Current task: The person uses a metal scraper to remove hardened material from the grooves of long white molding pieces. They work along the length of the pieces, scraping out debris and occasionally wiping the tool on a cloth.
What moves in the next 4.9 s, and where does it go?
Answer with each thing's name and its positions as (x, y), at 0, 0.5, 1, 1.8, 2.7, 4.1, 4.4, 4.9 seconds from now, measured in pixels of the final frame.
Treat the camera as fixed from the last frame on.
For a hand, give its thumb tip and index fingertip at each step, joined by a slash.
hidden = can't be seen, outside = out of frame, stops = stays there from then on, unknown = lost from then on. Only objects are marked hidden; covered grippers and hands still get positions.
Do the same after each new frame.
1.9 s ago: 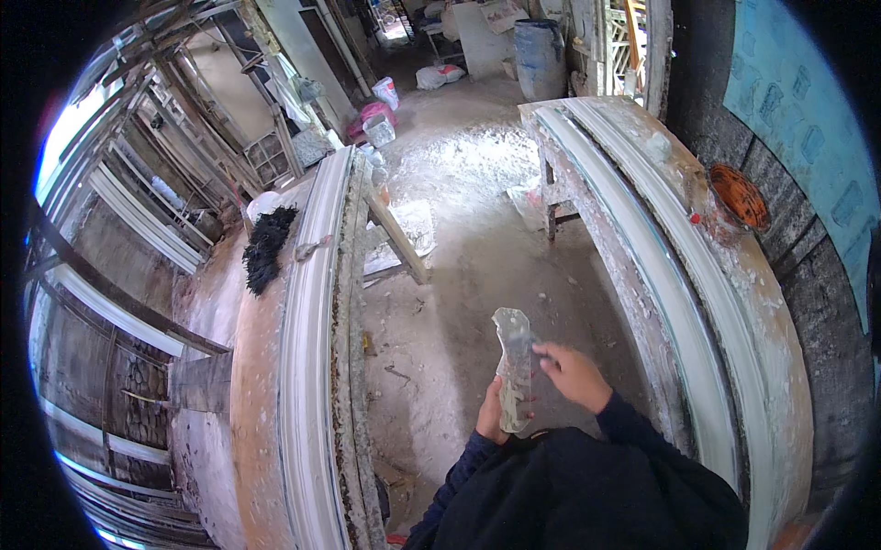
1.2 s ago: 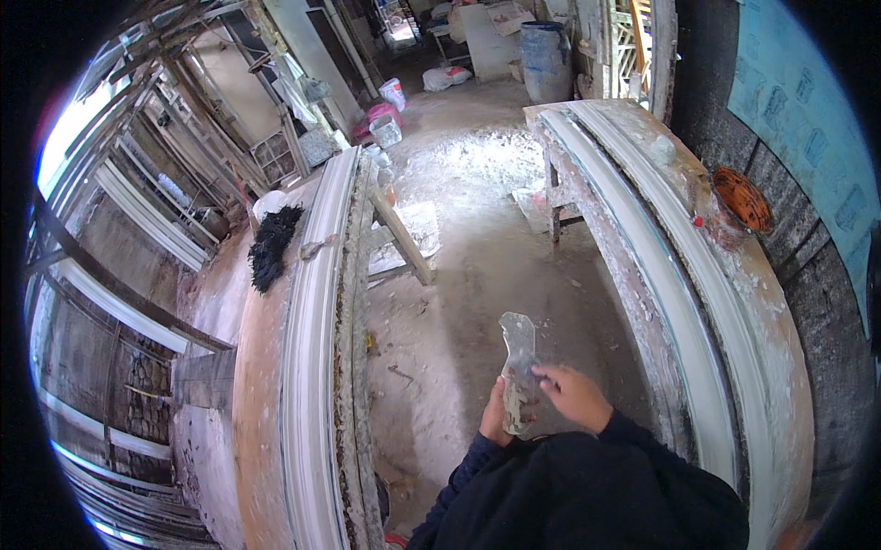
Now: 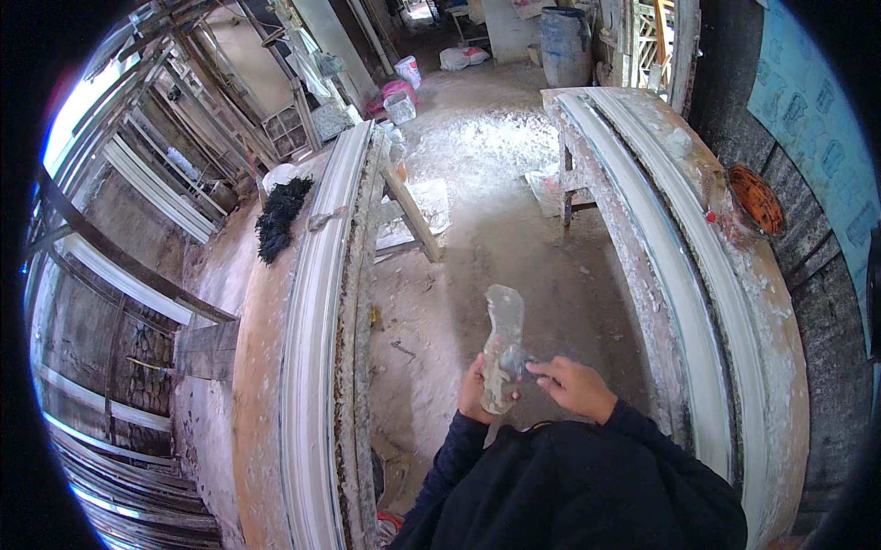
clear plastic profile template: (502, 349) (527, 383) (487, 337) (529, 352) (533, 345) (518, 344) (531, 347) (541, 353)
metal scraper: (534, 368) (566, 313) (548, 360) (542, 351) (557, 319) (542, 368) (560, 323) (570, 306)
left hand: (478, 356)/(500, 341) (505, 374)/(528, 379) (503, 373)/(495, 333) (537, 398)/(533, 357) (536, 395)/(532, 352) (525, 392)/(515, 347) (532, 401)/(528, 353) (534, 406)/(537, 358)
right hand: (544, 380)/(534, 366) (559, 337)/(569, 295) (531, 377)/(544, 349) (544, 358)/(538, 338) (557, 332)/(552, 308) (549, 384)/(541, 363) (560, 338)/(556, 315) (570, 323)/(567, 302)

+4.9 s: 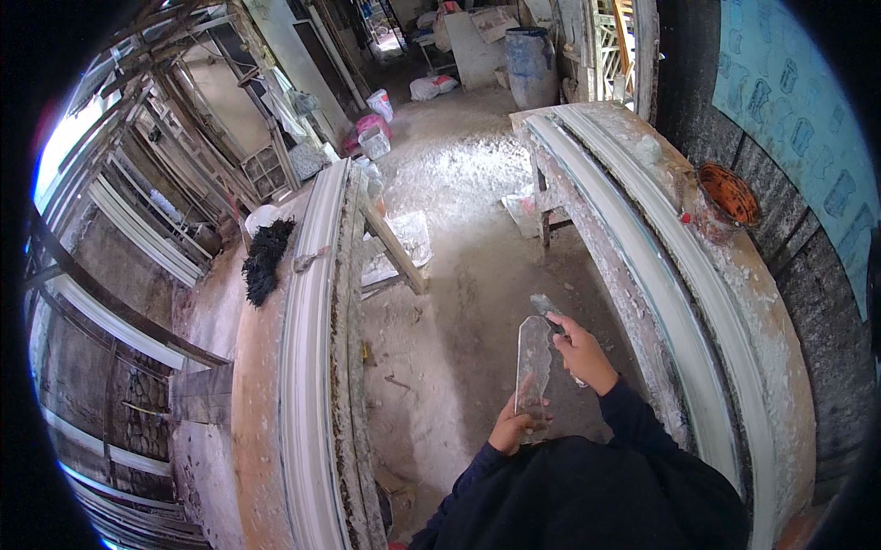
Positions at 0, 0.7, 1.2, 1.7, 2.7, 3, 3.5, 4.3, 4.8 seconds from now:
clear plastic profile template: (533, 373) (523, 370) (527, 373) (504, 369) (507, 376) (506, 375) (506, 372) (507, 375) (507, 385)
metal scraper: (556, 324) (545, 354) (548, 332) (517, 402) (540, 360) (521, 379) (554, 339) (568, 328) (543, 344)
left hand: (531, 425)/(530, 378) (528, 417)/(522, 376) (528, 419)/(523, 377) (511, 402)/(487, 370) (507, 420)/(492, 386) (507, 420)/(493, 386) (510, 417)/(492, 383) (503, 419)/(481, 380) (498, 415)/(494, 384)
right hand: (558, 341)/(553, 322) (548, 369)/(540, 348) (550, 348)/(544, 327) (526, 415)/(519, 393) (537, 369)/(538, 352) (529, 389)/(526, 370) (557, 346)/(559, 335) (570, 340)/(569, 332) (555, 356)/(547, 342)

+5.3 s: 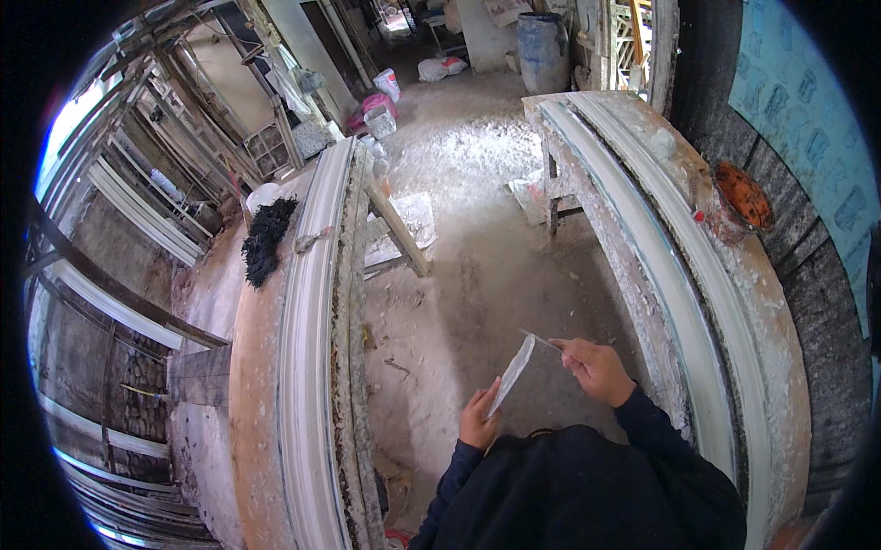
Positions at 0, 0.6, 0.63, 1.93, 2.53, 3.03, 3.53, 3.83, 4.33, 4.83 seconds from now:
clear plastic profile template: (509, 378) (494, 383) (492, 382) (472, 366) (459, 391) (478, 397) (480, 399) (479, 392) (484, 391) (475, 388)
metal scraper: (553, 345) (559, 339) (556, 338) (547, 345) (529, 364) (538, 354) (532, 358) (551, 347) (541, 353) (513, 374)
left hand: (498, 410)/(498, 379) (501, 406)/(501, 392) (500, 404)/(500, 389) (473, 378)/(459, 358) (477, 385)/(464, 381) (489, 391)/(472, 398) (496, 389)/(481, 396) (493, 386)/(475, 394) (496, 385)/(482, 393) (491, 383)/(480, 383)
right hand: (564, 357)/(556, 342) (567, 349)/(564, 342) (566, 349)/(563, 343) (555, 353)/(552, 348) (540, 375)/(539, 372) (547, 367)/(550, 368) (539, 363)/(541, 372) (557, 345)/(556, 357) (548, 352)/(544, 362) (523, 384)/(530, 376)

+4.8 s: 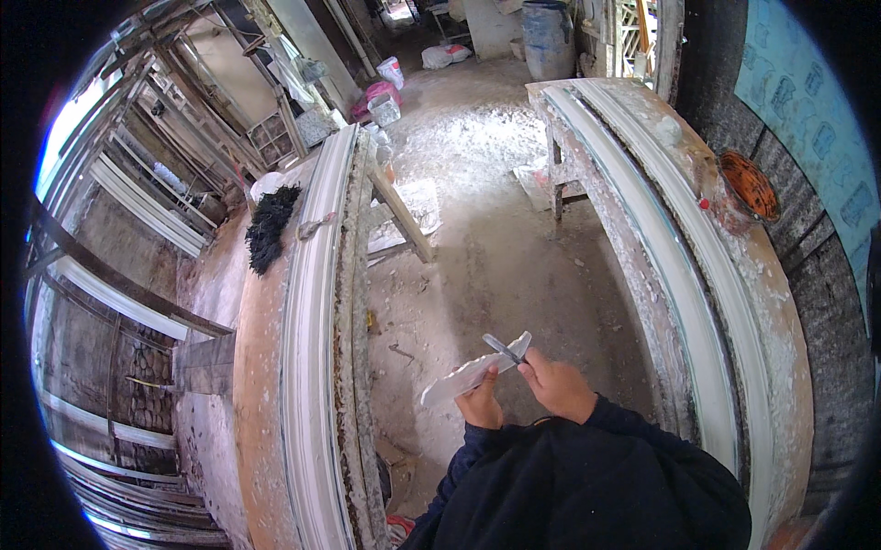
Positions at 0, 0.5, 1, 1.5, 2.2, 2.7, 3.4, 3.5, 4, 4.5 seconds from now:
clear plastic profile template: (476, 371) (478, 375) (476, 366) (448, 375) (451, 384) (453, 388) (443, 377) (442, 377) (477, 371) (495, 370)
metal scraper: (515, 357) (534, 337) (549, 328) (541, 363) (532, 368) (533, 371) (533, 346) (536, 345) (534, 305) (591, 304)
left hand: (493, 366)/(482, 367) (494, 369)/(481, 369) (473, 368)/(475, 364) (460, 374)/(452, 371) (468, 378)/(452, 367) (460, 384)/(457, 366) (444, 372)/(435, 357) (444, 372)/(434, 357) (494, 372)/(475, 353) (499, 380)/(484, 358)
right hand: (525, 368)/(532, 360) (541, 344)/(549, 344) (555, 338)/(558, 329) (552, 373)/(549, 360) (545, 378)/(543, 365) (548, 388)/(537, 372) (542, 357)/(538, 350) (542, 357)/(540, 349) (527, 308)/(525, 324) (561, 306)/(551, 318)

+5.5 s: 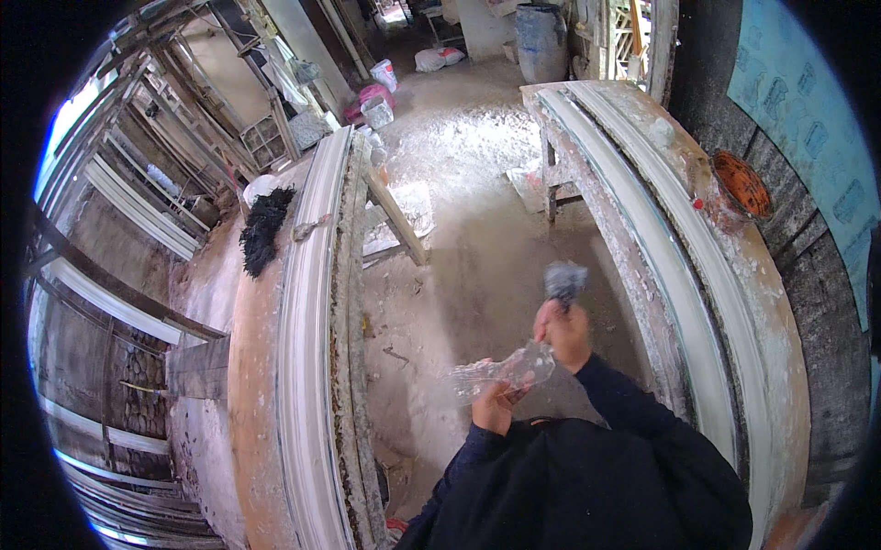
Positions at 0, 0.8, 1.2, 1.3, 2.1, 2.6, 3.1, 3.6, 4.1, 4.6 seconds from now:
clear plastic profile template: (504, 374) (453, 381) (446, 384) (441, 384) (427, 387) (446, 379) (436, 377) (431, 375) (477, 387) (580, 455)
metal scraper: (562, 300) (542, 355) (538, 363) (534, 360) (493, 366) (497, 330) (501, 329) (482, 390) (517, 411) (608, 493)
left hand: (505, 381)/(489, 356) (471, 384)/(444, 357) (466, 386)/(439, 362) (461, 385)/(433, 362) (451, 379)/(432, 363) (466, 380)/(442, 362) (451, 380)/(432, 359) (455, 397)/(434, 356) (490, 413)/(489, 370) (586, 492)/(610, 452)
right hand: (554, 304)/(543, 324) (557, 369)/(542, 342) (544, 376)/(526, 350) (539, 376)/(521, 349) (509, 387)/(492, 364) (508, 349)/(496, 324) (511, 347)/(501, 323) (498, 409)/(482, 392) (530, 431)/(517, 413) (608, 508)/(609, 489)

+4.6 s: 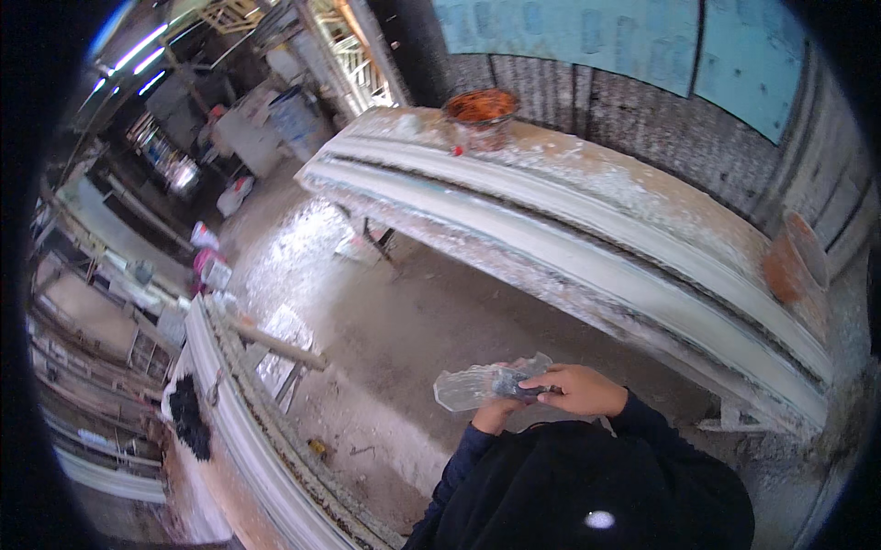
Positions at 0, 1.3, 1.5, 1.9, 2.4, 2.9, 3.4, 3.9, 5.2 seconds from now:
clear plastic profile template: (491, 384) (737, 255) (781, 231) hidden hidden hidden hidden hidden hidden
metal scraper: (527, 386) (760, 367) (765, 378) (789, 389) (800, 345) (712, 356) (500, 453) (409, 529) (223, 374)
left hand: (526, 405)/(515, 362) (738, 261)/(743, 260) (782, 232)/(784, 236) (794, 294)/(791, 294) (719, 347)/(726, 376) (628, 415)/(597, 394) (479, 549)/(447, 549) outside outside
right hand: (543, 397)/(524, 382) (754, 367)/(765, 361) (758, 378)/(766, 375) (786, 392)/(789, 386) (799, 346)/(798, 335) (716, 364)/(709, 347) (514, 465)/(491, 448) (425, 529)/(393, 528) (228, 376)/(222, 370)

